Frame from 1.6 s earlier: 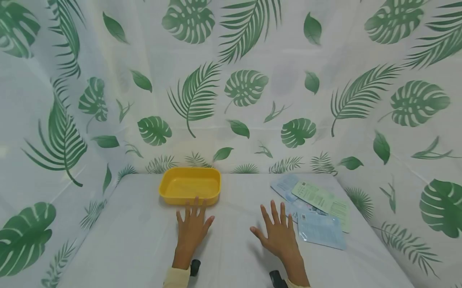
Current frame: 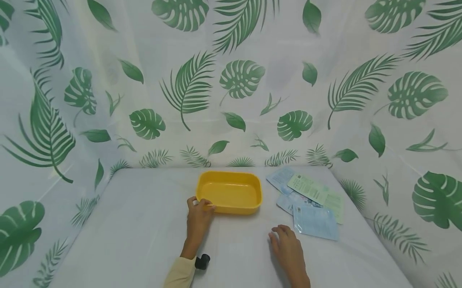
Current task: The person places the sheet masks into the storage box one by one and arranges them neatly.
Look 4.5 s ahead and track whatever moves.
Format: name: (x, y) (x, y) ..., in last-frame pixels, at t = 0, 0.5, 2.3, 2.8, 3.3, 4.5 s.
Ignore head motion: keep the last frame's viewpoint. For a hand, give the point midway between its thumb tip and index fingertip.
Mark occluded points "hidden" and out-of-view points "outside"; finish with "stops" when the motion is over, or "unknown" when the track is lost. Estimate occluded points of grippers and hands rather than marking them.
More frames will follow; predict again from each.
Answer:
plain light blue sheet mask packet: (315, 221) (315, 220) hidden (299, 202) (247, 191) (225, 195)
left hand: (221, 206) (213, 196) stops
right hand: (279, 232) (326, 229) unknown

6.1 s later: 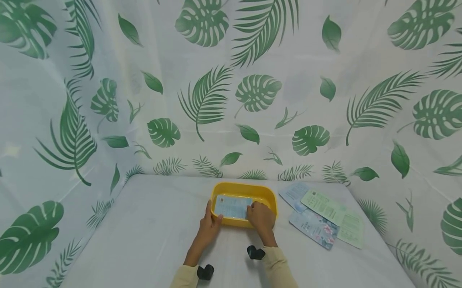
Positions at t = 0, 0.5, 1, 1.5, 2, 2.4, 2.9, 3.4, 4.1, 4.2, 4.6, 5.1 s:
green floral sheet mask packet: (323, 207) (323, 207) (323, 207) (323, 207) (323, 207) (323, 207) (324, 208) (326, 208) (340, 208) (344, 209) (346, 216) (346, 224)
right hand: (258, 208) (258, 208) (259, 205) (260, 201) (309, 207) (331, 220) (328, 223) (329, 223) (349, 212) (354, 212) (362, 219) (357, 233)

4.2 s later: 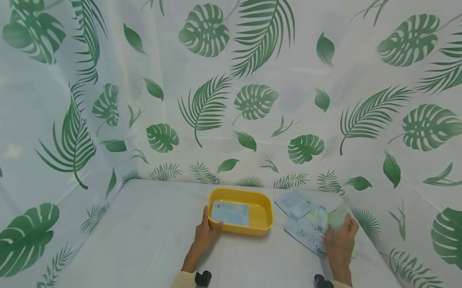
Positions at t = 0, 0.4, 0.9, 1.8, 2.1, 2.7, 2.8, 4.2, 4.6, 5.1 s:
green floral sheet mask packet: (339, 215) (340, 223) (340, 231) (316, 210) (288, 204) (245, 211) (244, 211) (232, 212) stops
right hand: (348, 220) (356, 227) (351, 240) (336, 216) (310, 207) (270, 204) (267, 205) (256, 219) stops

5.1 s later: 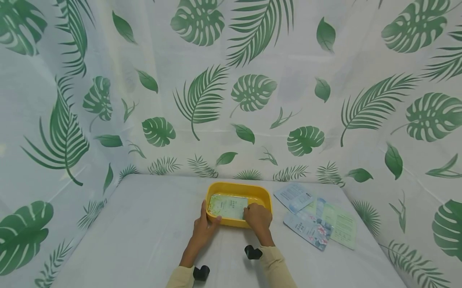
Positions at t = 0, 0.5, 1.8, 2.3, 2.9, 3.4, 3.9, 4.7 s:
blue sheet mask packet with pink flowers: (308, 229) (308, 229) (308, 229) (305, 225) (307, 227) (313, 229) (314, 231) (300, 209)
right hand: (254, 213) (255, 207) (325, 220) (330, 228) (331, 233) (339, 234) (343, 235) (327, 212)

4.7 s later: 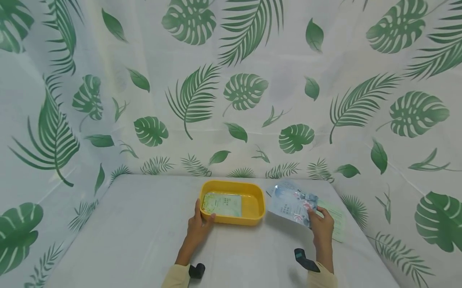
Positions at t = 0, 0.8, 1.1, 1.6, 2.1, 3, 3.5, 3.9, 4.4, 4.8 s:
blue sheet mask packet with pink flowers: (292, 205) (232, 201) (228, 203) (225, 204) stops
right hand: (318, 207) (252, 194) (249, 197) (248, 201) (247, 202) (247, 203) (245, 208) (247, 202) (256, 189) (288, 195)

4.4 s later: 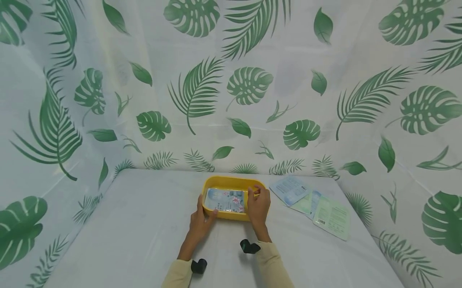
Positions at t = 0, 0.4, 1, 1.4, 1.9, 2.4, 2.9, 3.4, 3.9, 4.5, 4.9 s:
pale green sheet mask packet with barcode: (331, 218) (331, 218) (333, 217) (332, 216) (333, 218) (341, 221) (340, 220) (324, 205) (267, 194) (245, 195) (233, 199)
right hand: (259, 186) (292, 192) (352, 228) (350, 228) (351, 232) (363, 233) (364, 229) (345, 209) (293, 189) (263, 183) (254, 191)

